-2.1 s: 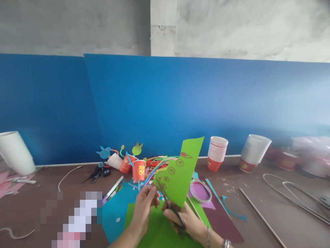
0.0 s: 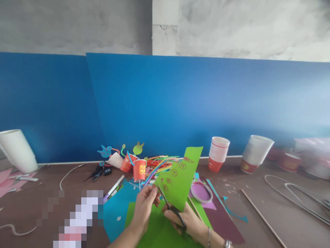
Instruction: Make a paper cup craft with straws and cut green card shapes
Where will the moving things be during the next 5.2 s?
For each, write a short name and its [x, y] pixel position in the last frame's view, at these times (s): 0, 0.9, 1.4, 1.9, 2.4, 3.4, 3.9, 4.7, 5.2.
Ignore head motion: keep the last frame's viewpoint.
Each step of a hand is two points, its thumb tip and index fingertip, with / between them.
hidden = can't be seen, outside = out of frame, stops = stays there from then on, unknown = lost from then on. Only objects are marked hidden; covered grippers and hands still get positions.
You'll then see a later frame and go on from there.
black-handled scissors: [170, 207] [170, 207] [172, 206] [171, 206] [178, 204] [172, 206] stops
green card strip with red drawings: [180, 177] [180, 177] [179, 176] [163, 171] [168, 176] [176, 183] [176, 182] [178, 183] [181, 182]
left hand: [159, 188]/[158, 196] [160, 188]/[158, 196] [158, 187]/[157, 193] [151, 182]/[152, 189] [156, 185]/[155, 190] [163, 191]/[162, 199] stops
right hand: [162, 212]/[166, 212] [162, 212]/[166, 211] [164, 211]/[166, 210] [166, 214]/[166, 217] [177, 212]/[176, 215] [165, 212]/[168, 214] [165, 210]/[169, 214] stops

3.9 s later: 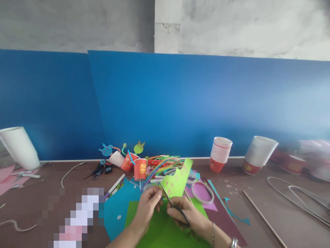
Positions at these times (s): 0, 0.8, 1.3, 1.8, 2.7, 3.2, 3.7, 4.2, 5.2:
black-handled scissors: [172, 205] [172, 205] [173, 204] [173, 203] [173, 201] [174, 202] [180, 191] [178, 191] [170, 208]
green card strip with red drawings: [177, 182] [179, 183] [182, 182] [184, 182] [188, 182] [186, 183] [185, 204] [185, 206] [138, 159]
small green leaf cutout with red outline: hidden hidden hidden hidden hidden [163, 200] [164, 205] [159, 240] [159, 240]
left hand: [163, 191]/[162, 198] [165, 191]/[162, 198] [165, 193]/[162, 199] [163, 190]/[163, 199] [163, 192]/[162, 198] [163, 193]/[161, 200] [164, 201]/[160, 215] [166, 193]/[161, 184] [149, 181]/[147, 182]
right hand: [165, 210]/[169, 214] [165, 211]/[169, 214] [166, 209]/[171, 214] [166, 209]/[170, 213] [167, 209]/[170, 211] [168, 210]/[171, 213] [174, 194]/[175, 200] [175, 194]/[174, 200] [164, 216]/[165, 214]

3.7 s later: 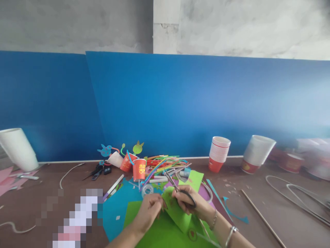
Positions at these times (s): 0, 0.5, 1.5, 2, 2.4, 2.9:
black-handled scissors: [178, 191] [177, 191] [169, 208] [170, 204] stops
green card strip with red drawings: [184, 203] [184, 205] [136, 160] [125, 175] [123, 182] [129, 186]
small green leaf cutout with red outline: [162, 205] [158, 240] stops
left hand: [163, 201]/[159, 215] [165, 193]/[161, 184] [148, 181]/[146, 182] [156, 187]/[153, 193] [147, 182]/[150, 196] [152, 185]/[154, 197]
right hand: [173, 194]/[174, 200] [174, 194]/[173, 200] [163, 216]/[164, 213] [163, 210]/[165, 210] [163, 209]/[166, 209] [159, 211]/[163, 210]

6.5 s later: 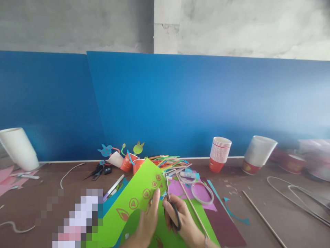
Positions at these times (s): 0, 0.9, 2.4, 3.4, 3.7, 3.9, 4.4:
green card strip with red drawings: [133, 196] [131, 199] [131, 193] [131, 190] [130, 189] [130, 188] [131, 184]
left hand: [152, 202]/[156, 192] [148, 208]/[160, 194] [153, 206]/[160, 191] [159, 194]/[158, 190] unknown

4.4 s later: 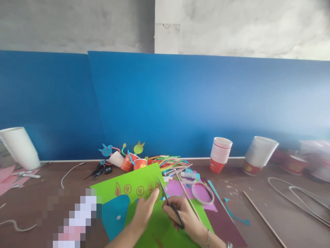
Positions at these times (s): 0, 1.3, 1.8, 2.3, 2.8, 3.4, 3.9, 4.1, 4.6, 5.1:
green card strip with red drawings: [131, 184] [138, 177] [142, 175] [142, 174] [145, 173] [147, 173] [150, 172] [150, 171] [155, 170] [156, 169]
left hand: [159, 188]/[159, 189] [161, 189]/[161, 193] [163, 189]/[160, 196] [162, 188]/[158, 190] [162, 188]/[157, 190] [161, 187]/[157, 188] [162, 187]/[160, 187] [162, 188]/[159, 188] [163, 188]/[161, 187] [162, 188]/[161, 185]
right hand: [160, 207]/[165, 213] [162, 206]/[166, 195] stops

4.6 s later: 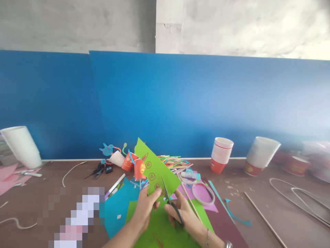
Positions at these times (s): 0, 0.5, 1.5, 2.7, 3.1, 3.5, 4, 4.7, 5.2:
black-handled scissors: [170, 202] [171, 202] [171, 201] [172, 200] [173, 200] [172, 204] [174, 201] [176, 198] [177, 198]
green card strip with red drawings: [156, 169] [157, 169] [161, 169] [165, 168] [166, 167] [160, 167] [159, 167] [176, 173] [175, 173]
left hand: [163, 188]/[161, 187] [163, 188]/[161, 185] [165, 188]/[162, 190] [164, 187]/[161, 191] [164, 187]/[160, 191] [156, 182]/[153, 191] [157, 183]/[155, 187] [167, 193]/[165, 195] [167, 193]/[164, 196]
right hand: [164, 205]/[165, 194] [162, 205]/[165, 194] [163, 203]/[167, 195] [163, 204]/[173, 216] [164, 205]/[178, 216] [166, 208]/[167, 206] [173, 202]/[164, 203] [174, 205]/[170, 206] [174, 203]/[171, 206]

